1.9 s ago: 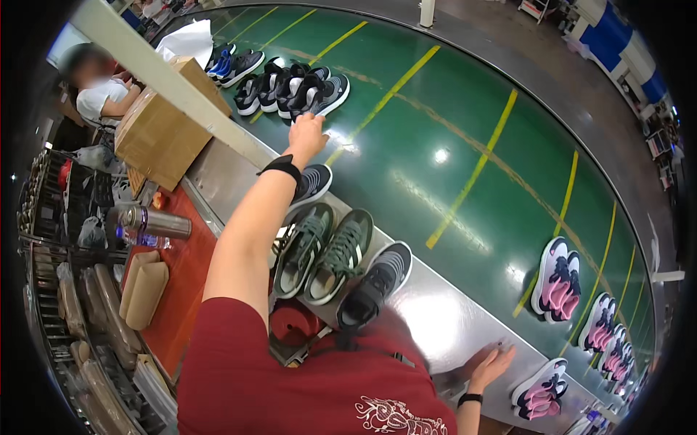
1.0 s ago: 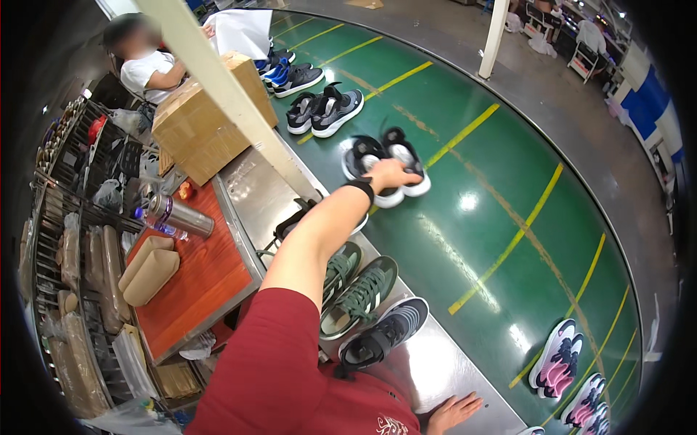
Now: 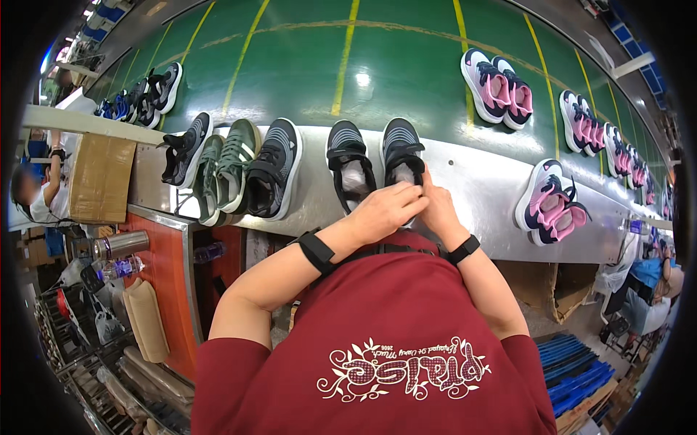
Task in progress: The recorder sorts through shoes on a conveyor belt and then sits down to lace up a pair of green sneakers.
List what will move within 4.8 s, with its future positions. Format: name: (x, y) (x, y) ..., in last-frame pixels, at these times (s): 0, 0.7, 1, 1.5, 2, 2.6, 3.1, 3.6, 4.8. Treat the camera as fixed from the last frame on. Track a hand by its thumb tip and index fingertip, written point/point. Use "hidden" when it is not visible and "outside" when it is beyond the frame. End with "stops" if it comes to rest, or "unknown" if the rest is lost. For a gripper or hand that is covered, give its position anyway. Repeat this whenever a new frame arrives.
black striped strap sneaker: (403, 159) (414, 170) (412, 175) (413, 171) (414, 171) (411, 172) (408, 177) (420, 163) (420, 163)
left hand: (413, 216)/(426, 201) (418, 190)/(426, 173) (410, 206)/(421, 197) (412, 208)/(425, 191) (409, 206)/(422, 194) (408, 201)/(418, 192) (346, 197)/(327, 180) (345, 179)/(339, 168) (369, 204)/(368, 192)
right hand: (413, 193)/(425, 162) (418, 207)/(428, 172) (425, 213)/(431, 177) (433, 164)/(429, 181) (431, 182)/(431, 198) (417, 189)/(423, 213) (421, 198)/(429, 176) (390, 181)/(398, 150) (385, 187)/(387, 175)

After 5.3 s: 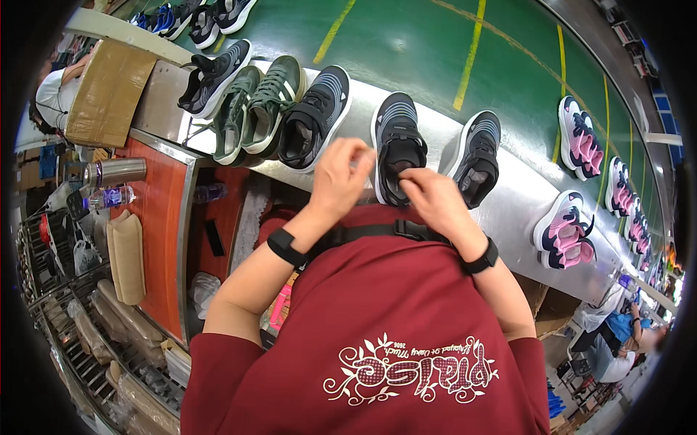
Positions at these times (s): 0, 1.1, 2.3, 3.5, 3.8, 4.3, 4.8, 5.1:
black striped strap sneaker: (399, 146) (418, 146) (417, 135) (536, 104) stops
black striped strap sneaker: (476, 159) (476, 159) (474, 161) (564, 118) stops
black striped strap sneaker: (206, 24) (206, 24) (206, 24) (206, 24) (235, 7) (268, 10) (406, 89) (410, 142)
black striped strap sneaker: (233, 12) (233, 12) (233, 12) (233, 12) outside outside (457, 100) (464, 151)
left hand: (374, 154)/(367, 153) (416, 156)/(408, 177) (439, 205)/(466, 183) (340, 53)/(338, 31) (272, 32)/(263, 13) (305, 3)/(288, 0) (435, 140)/(430, 121) (433, 215)/(432, 195)
right hand: (406, 182)/(404, 177) (406, 189)/(422, 199) (497, 190)/(508, 179) (511, 201)/(520, 190) (505, 205)/(520, 195) (497, 205)/(512, 194) (479, 163)/(489, 149) (456, 180)/(478, 153)

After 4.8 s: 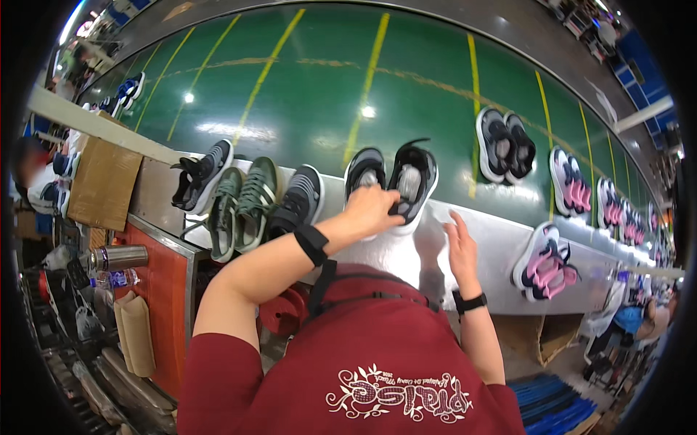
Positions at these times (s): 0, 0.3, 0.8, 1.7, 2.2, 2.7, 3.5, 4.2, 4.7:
black striped strap sneaker: (365, 185) (376, 227) (380, 233) (380, 233) (380, 233) (380, 233) (380, 233) (379, 232) (370, 234)
black striped strap sneaker: (412, 185) (424, 225) (428, 240) (427, 235) (429, 236) (424, 238) (422, 239) (427, 237) (427, 237)
left hand: (400, 221)/(394, 203) (409, 285)/(407, 267) (412, 251)/(420, 241) (428, 266)/(434, 256) (426, 270)/(441, 258) (422, 267)/(435, 258) (379, 266)/(381, 251) (372, 247)/(379, 239) (366, 219)/(360, 195)
right hand: (446, 229)/(454, 212) (427, 248)/(444, 219) (432, 264)/(443, 234) (429, 271)/(438, 241) (449, 226)/(440, 245) (441, 250)/(440, 264) (427, 262)/(441, 239) (367, 288)/(373, 276) (386, 259)/(391, 257)

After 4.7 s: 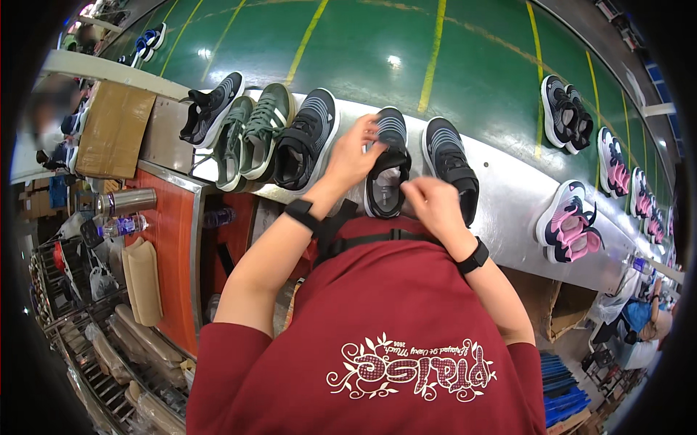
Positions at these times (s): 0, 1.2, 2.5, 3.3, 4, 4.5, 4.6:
black striped strap sneaker: (388, 160) (382, 153) (394, 153) (378, 150) (451, 132) (519, 76) (519, 76)
black striped strap sneaker: (451, 169) (451, 169) (451, 169) (451, 169) (485, 157) (550, 74) (550, 74)
left hand: (384, 143)/(378, 118) (388, 194)/(389, 178) (390, 163)/(372, 174) (398, 209)/(415, 180) (461, 204)/(457, 181) (540, 239)/(556, 236) (530, 235)/(542, 229)
right hand: (405, 188)/(410, 187) (423, 170)/(421, 163) (382, 200)/(402, 205) (475, 182)/(472, 180) (479, 189)/(486, 176) (468, 184)/(475, 173) (473, 183)/(478, 171)

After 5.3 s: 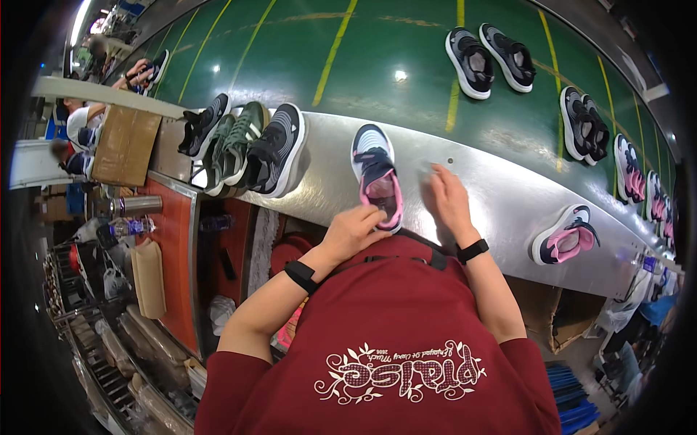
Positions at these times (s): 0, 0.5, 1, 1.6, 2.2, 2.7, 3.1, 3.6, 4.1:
navy, white and pink sneaker: (377, 176) (382, 176) (378, 172) (386, 166) (394, 165) (382, 169) (356, 155) (334, 152) (334, 152)
navy, white and pink sneaker: (563, 235) (563, 235) (563, 235) (563, 235) (563, 235) (563, 235) (563, 237) (438, 169) (412, 175)
left hand: (384, 235)/(379, 219) (385, 191)/(391, 178) (387, 201)/(391, 189) (376, 155)/(375, 170) (388, 175)/(383, 191) (375, 185)/(367, 150) (337, 166)/(338, 129) (366, 183)/(382, 163) (393, 180)/(402, 162)
right hand: (432, 181)/(434, 169) (410, 173)/(409, 168) (405, 182)/(404, 164) (374, 206)/(391, 210) (382, 206)/(395, 213) (441, 188)/(441, 179) (569, 246)/(584, 249) (450, 189)/(457, 164) (421, 200)/(432, 173)

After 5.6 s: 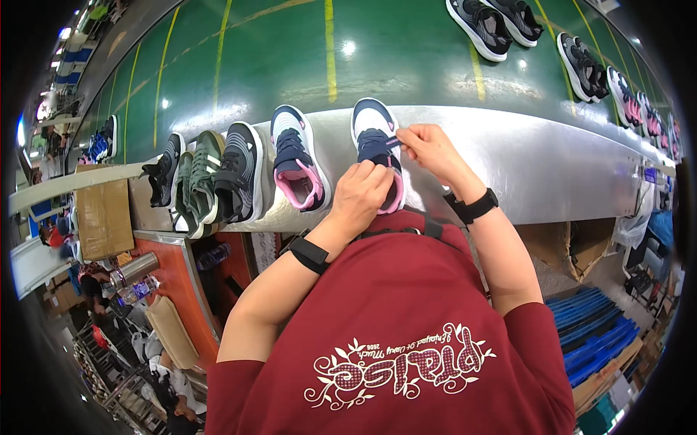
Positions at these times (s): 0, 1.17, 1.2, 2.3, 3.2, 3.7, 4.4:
navy, white and pink sneaker: (297, 158) (297, 158) (297, 158) (333, 146) (226, 78) stops
navy, white and pink sneaker: (378, 152) (379, 154) (379, 155) (371, 141) (257, 52) stops
larger black striped sneaker: (239, 172) (239, 172) (239, 172) (239, 172) (239, 172) (281, 152) (315, 150)
left hand: (382, 187)/(392, 170) (374, 183)/(382, 169) (372, 183)/(380, 169) (385, 201)/(374, 178) (214, 198)/(207, 194) (277, 193)/(278, 184) (270, 184)/(264, 173)
right hand: (397, 132)/(404, 153) (403, 167)/(407, 156) (399, 175)/(409, 151) (399, 161)/(406, 135) (371, 178)/(374, 171) (354, 177)/(356, 170) (325, 175)/(334, 147)

